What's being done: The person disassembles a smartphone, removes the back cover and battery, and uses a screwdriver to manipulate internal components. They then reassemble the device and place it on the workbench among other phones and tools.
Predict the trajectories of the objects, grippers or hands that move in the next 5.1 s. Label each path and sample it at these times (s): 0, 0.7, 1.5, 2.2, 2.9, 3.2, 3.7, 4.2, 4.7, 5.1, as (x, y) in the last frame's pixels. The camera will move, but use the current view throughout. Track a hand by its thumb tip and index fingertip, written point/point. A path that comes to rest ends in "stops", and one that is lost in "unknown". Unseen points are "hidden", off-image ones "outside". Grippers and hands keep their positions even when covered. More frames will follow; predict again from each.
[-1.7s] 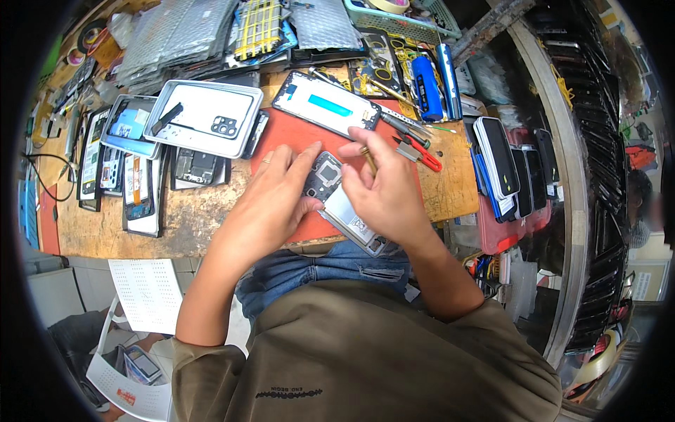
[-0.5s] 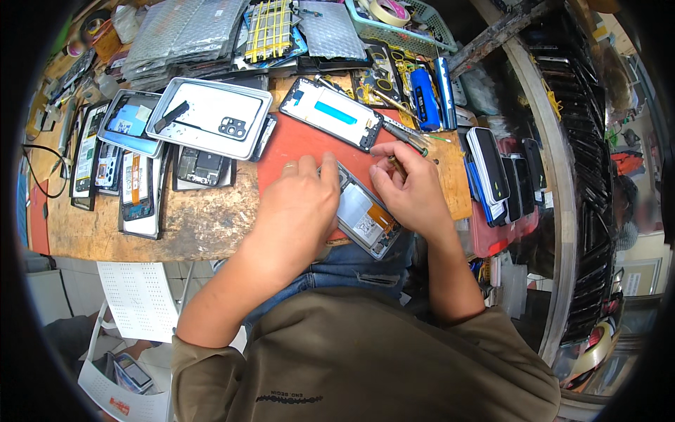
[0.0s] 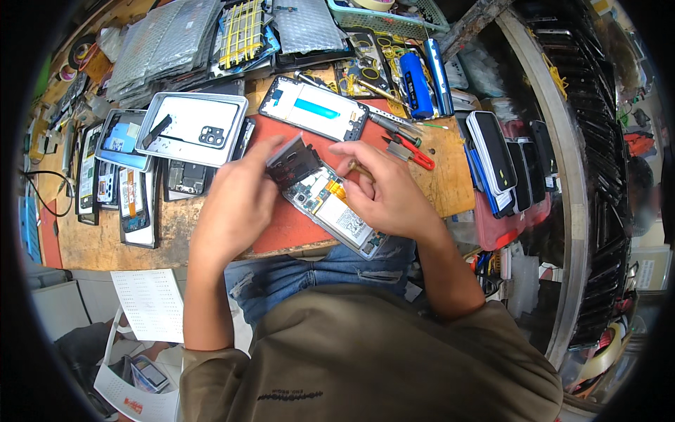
opened phone body with battery: (335, 211) (306, 195) (319, 204) (313, 204) (313, 207) (312, 209) (326, 201) (293, 209) (299, 217) (305, 222)
black motherboard cover: (292, 162) (155, 123) (162, 117) stops
gold screwdriver: (360, 169) (367, 163) (374, 158) (382, 123) stops
orange flex cable: (337, 190) (337, 190) (337, 190) (337, 190) (337, 190) (337, 190) (330, 207) (376, 177) (344, 173) (385, 133)
phone display assembly: (313, 109) (313, 109) (313, 109) (313, 109) (313, 109) (313, 109) (313, 109) (313, 109) (311, 111) (313, 143)
left hand: (268, 186)/(284, 142) (129, 122)/(121, 122) (280, 201)/(279, 195) (260, 170)/(259, 164) (276, 183)/(281, 176) (275, 179)/(280, 174) (332, 231)/(318, 184) (326, 258)/(330, 198) (312, 147)/(319, 137) (304, 192)/(319, 175)
right hand: (347, 185)/(340, 151) (321, 226)/(314, 164) (389, 155)/(382, 145) (388, 159)/(384, 150) (381, 163)/(377, 155) (377, 163)/(374, 155) (342, 214)/(341, 205) (385, 184)/(384, 189) (362, 187)/(362, 172) (382, 146)/(379, 145)

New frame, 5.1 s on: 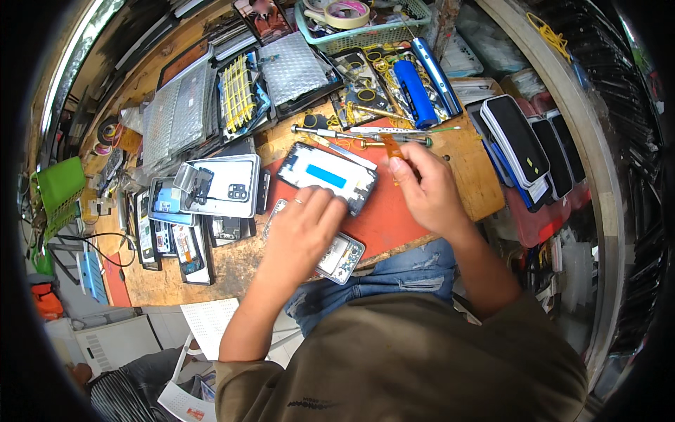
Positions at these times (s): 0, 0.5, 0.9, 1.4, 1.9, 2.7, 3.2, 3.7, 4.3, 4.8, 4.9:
opened phone body with battery: (327, 251) (301, 237) (282, 225) (288, 237) stops
orange flex cable: (393, 151) (389, 183) (418, 178) (408, 192) (401, 195) (415, 178) (385, 219) (385, 217) (374, 229) (405, 195) (403, 224)
phone display assembly: (327, 177) (345, 203) (339, 212) (338, 206) (340, 202) (338, 210) stops
left hand: (329, 222)/(336, 206) (363, 262)/(361, 249) (329, 263)/(327, 259) (363, 240)/(356, 232) (364, 237)/(351, 235) (366, 254)/(366, 236) (366, 259)/(366, 237) (366, 258)/(367, 238) (362, 268)/(361, 248) (357, 272)/(354, 252) (362, 274)/(356, 255)
right hand: (393, 165)/(392, 164) (392, 190)/(399, 191) (410, 191)/(412, 191) (406, 199)/(408, 192) (404, 202)/(406, 193) (416, 202)/(407, 197) (396, 248)/(386, 230) (396, 249)/(385, 229) (389, 252)/(381, 235) (404, 225)/(395, 195) (402, 239)/(399, 193)

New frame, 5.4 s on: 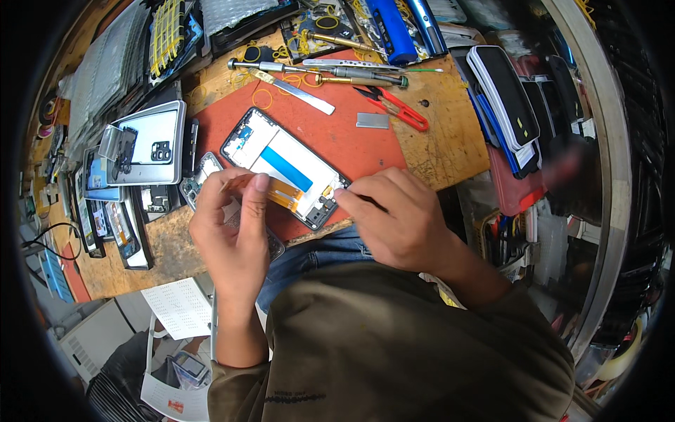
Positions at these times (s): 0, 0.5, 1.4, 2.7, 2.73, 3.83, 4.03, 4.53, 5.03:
orange flex cable: (276, 192) (263, 194) (267, 212) (292, 175) (293, 177) (308, 169) (308, 166) (313, 170) (313, 170)
left hand: (261, 178)/(257, 181) (265, 186)/(260, 191) (262, 207)/(255, 208) (286, 169)/(278, 173) (289, 170)/(280, 173) (305, 164)/(292, 163) (306, 163)/(291, 162) (318, 183)/(300, 175) (320, 185)/(303, 176)
right hand: (359, 212)/(347, 193) (355, 208)/(350, 194) (349, 182)/(357, 179) (363, 177)/(357, 167) (365, 183)/(358, 173) (358, 213)/(334, 193) stops

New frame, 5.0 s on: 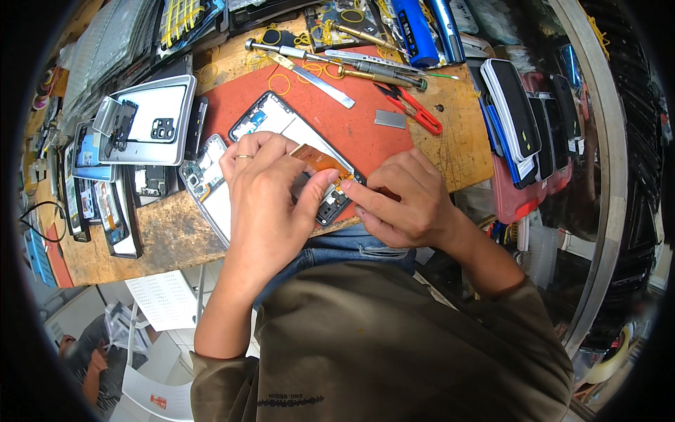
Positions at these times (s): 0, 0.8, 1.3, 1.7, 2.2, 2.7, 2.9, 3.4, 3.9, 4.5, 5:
opened phone body with battery: (214, 192) (214, 192) (214, 192) (214, 192) (214, 192) (214, 192) (214, 192) (242, 207) (293, 184) (268, 191) (268, 191)
orange flex cable: (322, 164) (330, 164) (321, 152) (321, 149) (318, 153) (287, 153) (312, 159) (351, 169) (347, 155) (266, 180) (275, 179)
phone display assembly: (295, 146) (295, 146) (295, 146) (295, 146) (299, 153) (284, 192) (279, 172) (406, 165) (415, 159) (340, 174) (346, 187)
left hand: (331, 179)/(313, 169) (329, 180)/(312, 173) (220, 215)/(214, 219) (192, 234)/(189, 238) (332, 227)/(335, 207) (256, 211)/(242, 192) (234, 182)/(228, 154) (233, 253)/(259, 190) (314, 222)/(285, 144) (251, 224)/(243, 201) (265, 231)/(253, 205)
right hand: (364, 210)/(348, 186) (360, 218)/(352, 200) (363, 212)/(350, 188) (386, 151)/(375, 139) (347, 131)/(326, 111) (328, 124)/(258, 113) (347, 147)/(262, 110) (392, 142)/(363, 139) (386, 124)/(365, 130) (293, 173)/(291, 172) (316, 180)/(309, 175)

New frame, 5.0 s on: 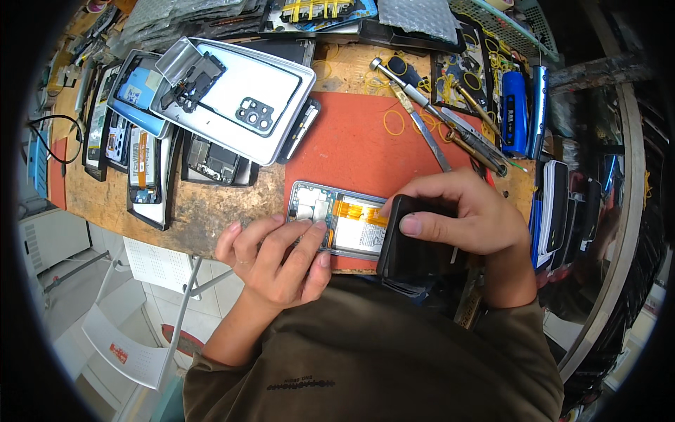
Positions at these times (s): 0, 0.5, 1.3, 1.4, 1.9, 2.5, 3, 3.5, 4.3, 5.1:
phone display assembly: (422, 245) (416, 244) (423, 238) (424, 237) stops
left hand: (323, 252)/(317, 223) (337, 253)/(326, 212) (324, 243)/(323, 202) (323, 241)/(322, 200) (319, 248)/(316, 206) (322, 241)/(320, 203) (283, 228)/(286, 212) (302, 245)/(314, 225) (296, 250)/(307, 228) (315, 273)/(310, 245)
right hand: (402, 231)/(388, 218) (395, 234)/(384, 223) (380, 225)/(373, 213) (380, 222)/(374, 211) (370, 214)/(369, 198) (375, 205)/(370, 178) (389, 195)/(385, 183) (412, 169)/(406, 158) (416, 178)/(414, 157) (425, 227)/(434, 182)

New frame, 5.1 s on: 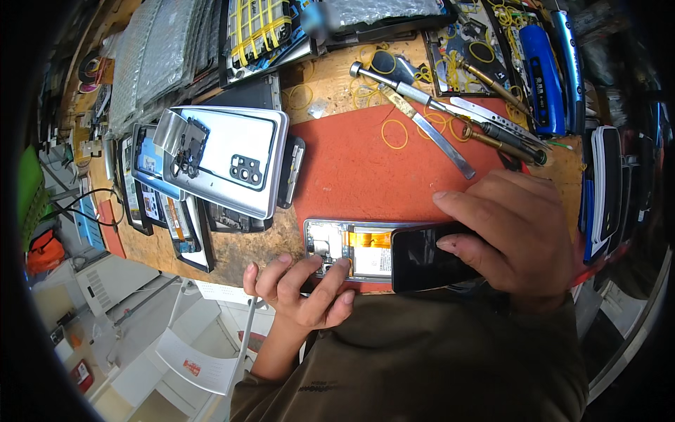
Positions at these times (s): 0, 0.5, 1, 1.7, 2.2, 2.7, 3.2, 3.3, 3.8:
left hand: (348, 292)/(342, 265) (346, 279)/(343, 249) (344, 259)/(341, 247) (357, 259)/(349, 249) (353, 265)/(352, 253) (344, 266)/(346, 256) stops
right hand: (444, 250)/(449, 198) (480, 207)/(475, 171) unknown

